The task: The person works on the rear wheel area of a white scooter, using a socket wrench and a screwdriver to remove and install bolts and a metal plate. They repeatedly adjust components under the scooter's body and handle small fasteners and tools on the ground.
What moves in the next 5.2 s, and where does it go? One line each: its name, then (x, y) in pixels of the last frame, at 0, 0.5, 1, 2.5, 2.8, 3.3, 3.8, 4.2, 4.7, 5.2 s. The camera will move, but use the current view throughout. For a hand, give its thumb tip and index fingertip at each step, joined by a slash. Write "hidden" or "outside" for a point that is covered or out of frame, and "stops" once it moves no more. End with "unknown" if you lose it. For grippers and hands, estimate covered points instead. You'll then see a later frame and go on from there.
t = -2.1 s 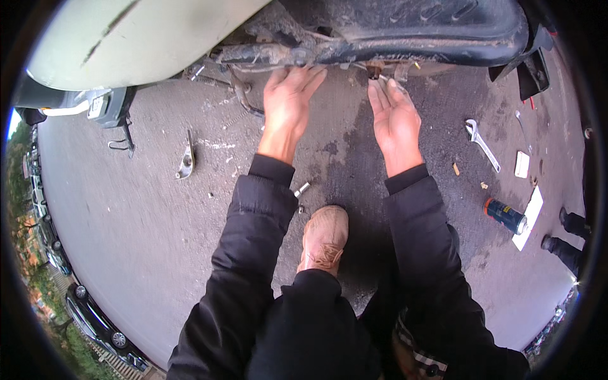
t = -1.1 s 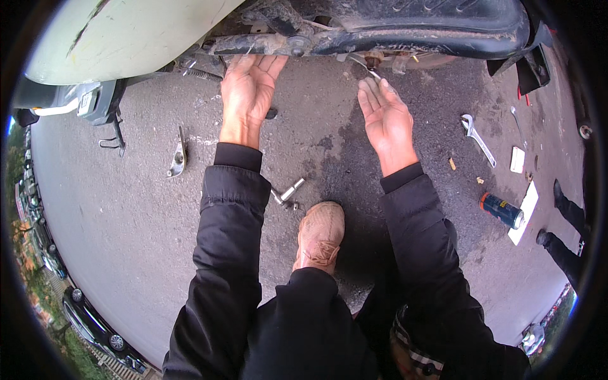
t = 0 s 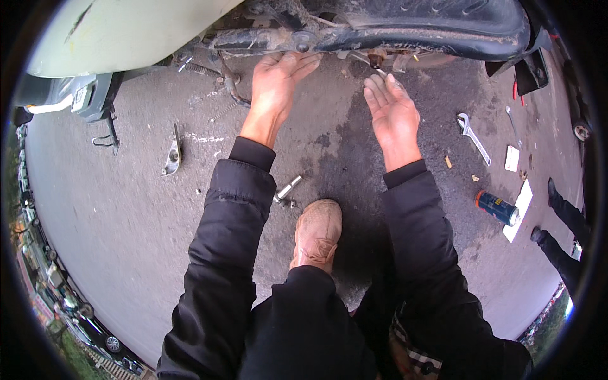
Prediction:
brake cable with threaded rod end: (372, 66) (386, 76) (392, 68) stops
metal coil spring: hidden hidden hidden (289, 179) (289, 183) (284, 165) (306, 160) (277, 198) (291, 189) (347, 147)
chrome socket wrench: (288, 188) (288, 188) (288, 188) (288, 188) (288, 188) (286, 181) (287, 180) (227, 179) (223, 202) (226, 203)
left hand: (295, 50)/(304, 49) (361, 61)/(367, 64) (226, 131)/(231, 124) (202, 189)/(197, 186) (214, 192)/(216, 190) (274, 197)/(263, 195) (294, 188)/(279, 176) (238, 185)/(227, 183) (201, 188)/(194, 184) (330, 152)/(334, 163)
right hand: (391, 76)/(383, 73) (398, 94)/(393, 84) (424, 167)/(421, 157) (306, 180)/(296, 170) (306, 183)/(301, 178) (301, 169)/(294, 155) (319, 168)/(321, 160) (293, 205)/(289, 195) (298, 196)/(298, 186) (337, 162)/(333, 155)

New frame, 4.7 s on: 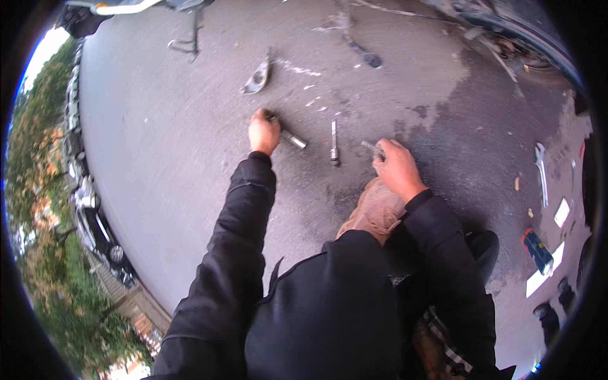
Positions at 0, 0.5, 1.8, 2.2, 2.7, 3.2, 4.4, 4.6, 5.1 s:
brake cable with threaded rod end: (504, 67) (504, 67) (503, 67) (494, 77) (496, 78) (491, 69) (502, 76) (504, 77) (498, 79)
metal coil spring: (372, 148) (449, 123) (487, 127) (462, 132) (507, 112) (493, 79) (488, 60) (488, 59) (482, 55)
chrome socket wrench: (295, 140) (318, 131) hidden hidden hidden hidden hidden hidden hidden
silver adjusting nut: (269, 117) hidden hidden hidden hidden hidden (490, 80) (492, 83) hidden
left hand: (274, 120)/(267, 114) (435, 121)/(433, 133) (479, 52)/(480, 56) (478, 57)/(479, 58) (480, 57)/(481, 60) (482, 58)/(483, 59) (499, 68)/(499, 77) (499, 65)/(501, 77) (490, 65)/(493, 73)
right hand: (378, 158)/(381, 148) (438, 133)/(434, 125) (478, 137)/(471, 129) (462, 143)/(463, 134) (506, 116)/(505, 107) (488, 75)/(487, 68) (514, 90)/(500, 94) (491, 93)/(492, 91) (479, 158)/(479, 151)

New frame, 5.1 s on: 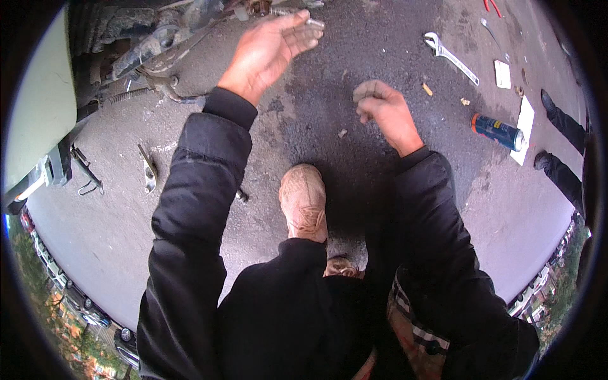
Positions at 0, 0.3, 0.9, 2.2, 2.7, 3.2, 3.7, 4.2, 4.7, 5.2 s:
brake cable with threaded rod end: (312, 22) (310, 21) (309, 24) (304, 21) (303, 21) (300, 22) (294, 11) (295, 10) (290, 10) (283, 10)
small metal barrel pin: (342, 133) (346, 132) (326, 4) outside outside outside hidden hidden hidden hidden
left hand: (298, 14)/(311, 17) (298, 14)/(309, 16) (293, 15)/(301, 16) (293, 16)/(296, 13) (291, 17)/(292, 19) (290, 19)/(281, 19) (278, 13)/(286, 10) (285, 9)/(289, 5) (285, 7)/(296, 5) (267, 10)/(281, 3)
right hand: (359, 104)/(356, 97) (347, 138)/(346, 132) (339, 21)/(333, 18) (316, 13)/outside (318, 11)/outside (314, 12)/outside (318, 11)/outside (315, 11)/(312, 1) (311, 11)/(306, 4) (301, 14)/(300, 6)

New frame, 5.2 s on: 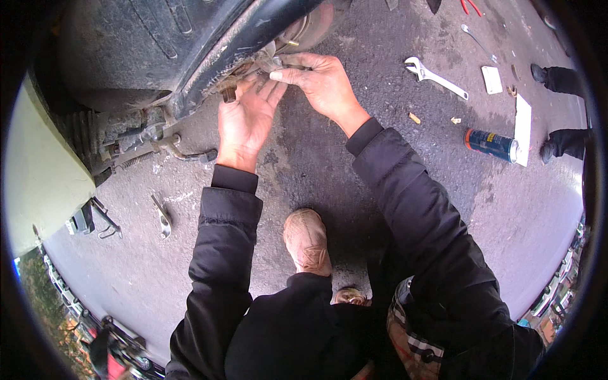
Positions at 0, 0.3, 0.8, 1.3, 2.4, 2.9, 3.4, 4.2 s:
brake cable with threaded rod end: (260, 70) (257, 71) (268, 66) (274, 64) (261, 70) (258, 73) (259, 71) (264, 70)
left hand: (244, 75)/(258, 63) (227, 95)/(241, 81) (197, 101)/(205, 91) (201, 95)/(211, 84) (198, 93)/(208, 76) (204, 95)/(213, 76) (204, 93)/(212, 73) (250, 78)/(260, 70)
right hand: (276, 74)/(275, 64) (278, 73)/(278, 63) (281, 72)/(284, 61) (289, 71)/(289, 58) (283, 74)/(283, 54) (278, 74)/(280, 62) (276, 73)/(280, 57) (293, 62)/(284, 60)

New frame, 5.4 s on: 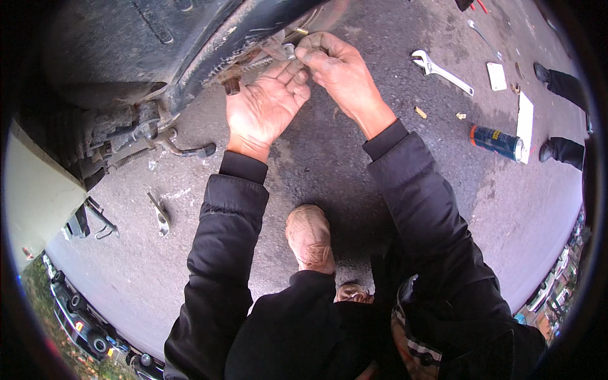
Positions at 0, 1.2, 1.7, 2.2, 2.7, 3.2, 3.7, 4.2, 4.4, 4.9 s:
brake cable with threaded rod end: (269, 59) (290, 55) stops
left hand: (234, 66)/(298, 54) (212, 77)/(283, 61) (214, 72)/(285, 56) (213, 75)/(279, 55) (216, 82)/(283, 54) (216, 80)/(284, 52) (215, 79)/(281, 55) (215, 77)/(280, 58) (216, 79)/(281, 59) (216, 75)/(287, 48)
right hand: (299, 50)/(296, 50) (317, 61)/(311, 59) (312, 49)/(311, 51) (311, 58)/(306, 48) (305, 49)/(302, 58) (302, 56)/(309, 73) (301, 45)/(301, 63) (301, 49)/(309, 64) (299, 51)/(303, 65) (301, 52)/(308, 66)

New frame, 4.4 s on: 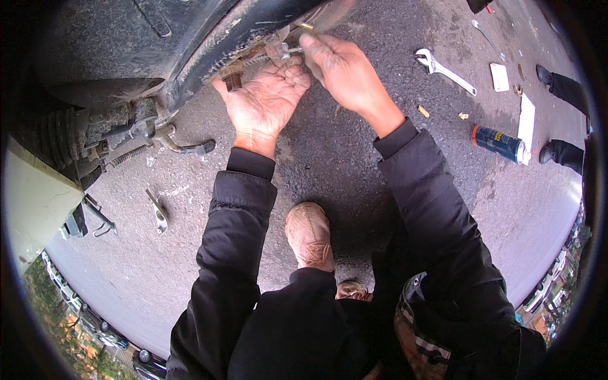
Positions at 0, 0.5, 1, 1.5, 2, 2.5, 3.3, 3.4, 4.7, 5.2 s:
brake cable with threaded rod end: (293, 50) (292, 50) (291, 51) (291, 50) (291, 50) (290, 50) (289, 50) (289, 50) (280, 49) (280, 49)
left hand: (216, 74)/(283, 54) (216, 70)/(290, 44) (216, 74)/(285, 47) (214, 70)/(286, 49) (217, 73)/(285, 51) (216, 75)/(284, 55) (217, 74)/(287, 50) (217, 74)/(287, 50) (214, 82)/(272, 63) (216, 88)/(266, 73)
right hand: (303, 47)/(305, 61) (304, 48)/(311, 62) (302, 43)/(303, 52) (307, 53)/(305, 58) (325, 62)/(315, 43) (324, 67)/(313, 51) (319, 68)/(311, 60) (319, 69)/(310, 62) (301, 54)/(298, 45) (300, 48)/(296, 43)

